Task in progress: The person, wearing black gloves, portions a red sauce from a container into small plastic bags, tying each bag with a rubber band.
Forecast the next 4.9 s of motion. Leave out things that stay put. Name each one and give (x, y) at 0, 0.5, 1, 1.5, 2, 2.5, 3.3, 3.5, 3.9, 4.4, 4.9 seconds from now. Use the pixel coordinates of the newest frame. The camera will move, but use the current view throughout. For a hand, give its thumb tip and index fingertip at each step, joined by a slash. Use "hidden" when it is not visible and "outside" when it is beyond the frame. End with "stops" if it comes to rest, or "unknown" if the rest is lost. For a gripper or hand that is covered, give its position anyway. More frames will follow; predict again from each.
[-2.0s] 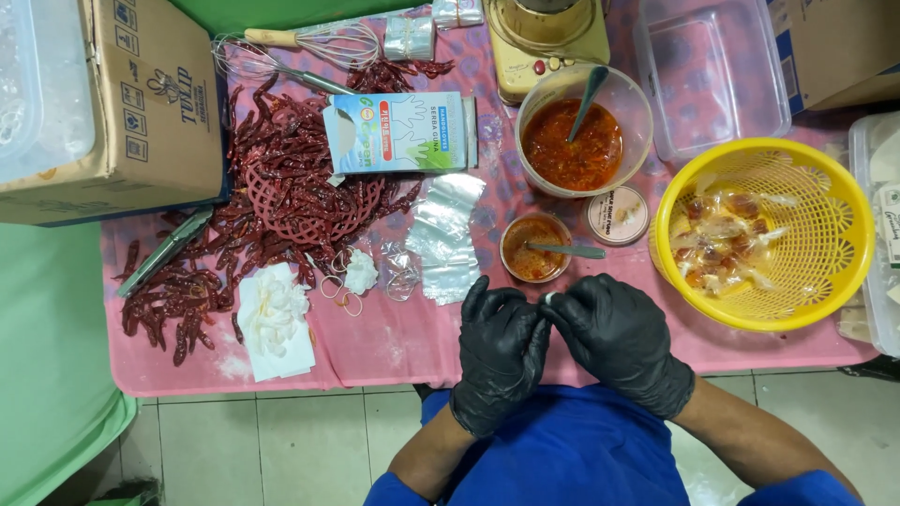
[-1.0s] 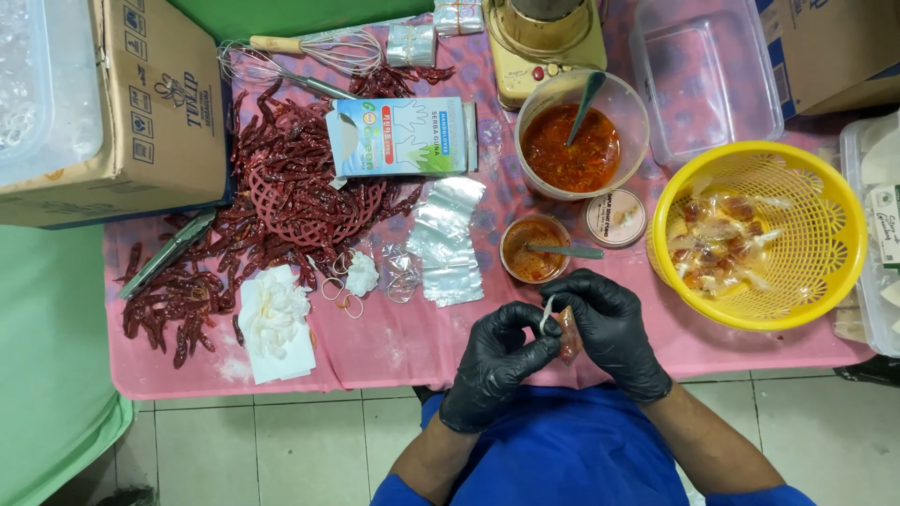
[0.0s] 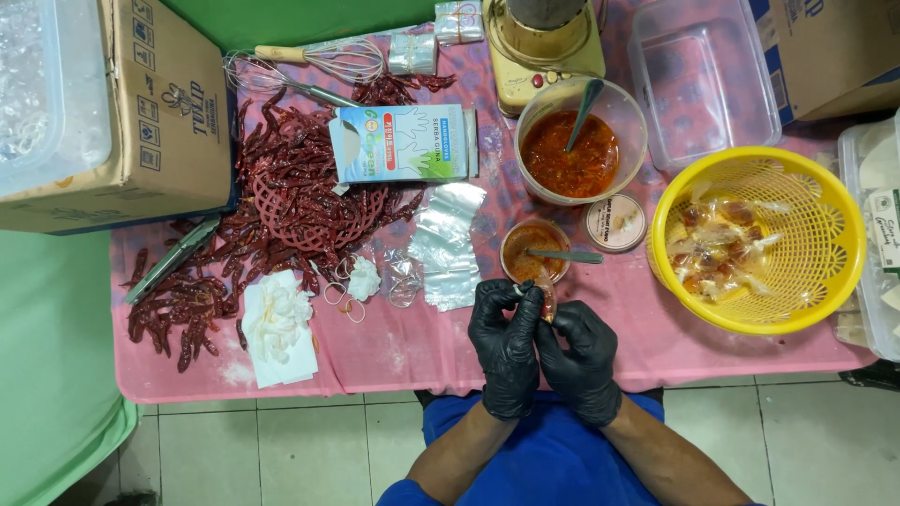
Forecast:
small plastic bag of red sauce: (544, 298) (548, 303) (541, 291) (543, 299) (549, 336) (548, 325) (549, 327) (548, 327) (545, 333) (553, 342) (558, 342)
left hand: (538, 289)/(525, 300) (539, 286)/(531, 300) (537, 288)/(529, 292) (546, 317)/(540, 310) (556, 332)/(550, 327) (550, 327)/(550, 319) (544, 321)/(544, 313) (546, 321)/(545, 318) (544, 323)/(541, 321) (548, 326)/(546, 327) (551, 330)/(555, 330)
right hand: (532, 314)/(543, 318) (551, 329)/(549, 326) (546, 312)/(542, 303) (551, 308)/(557, 315) (554, 318)/(542, 298) (551, 324)/(546, 308) (548, 321)/(551, 322) (548, 321)/(551, 318) (551, 323)/(550, 324) (552, 332)/(561, 329) (563, 318)/(557, 322)

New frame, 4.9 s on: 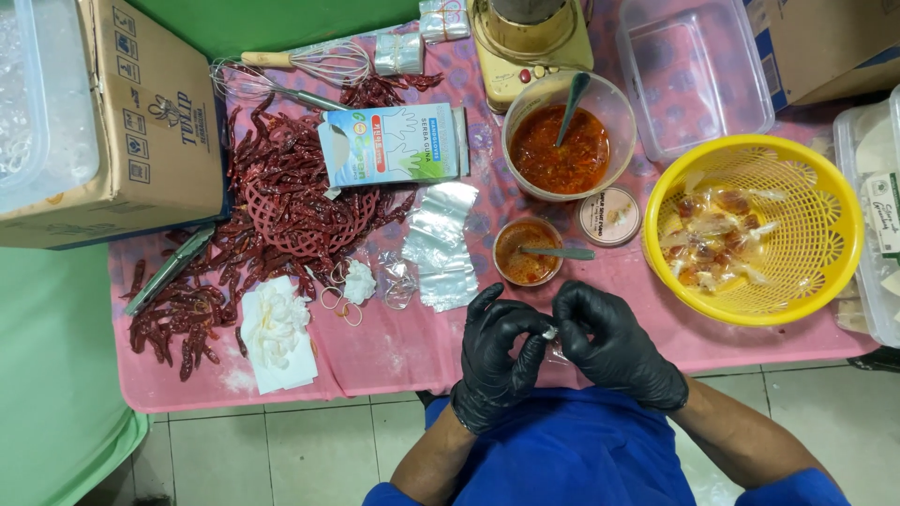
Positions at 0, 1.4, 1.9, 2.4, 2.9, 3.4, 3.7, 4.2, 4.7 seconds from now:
right hand: (558, 317)/(551, 321) (556, 326)/(556, 335) (554, 337)/(559, 333) (551, 327)/(559, 332) (549, 324)/(550, 325) (554, 316)/(550, 320) (552, 317)/(552, 323) (567, 306)/(565, 317) (555, 313)/(551, 303)

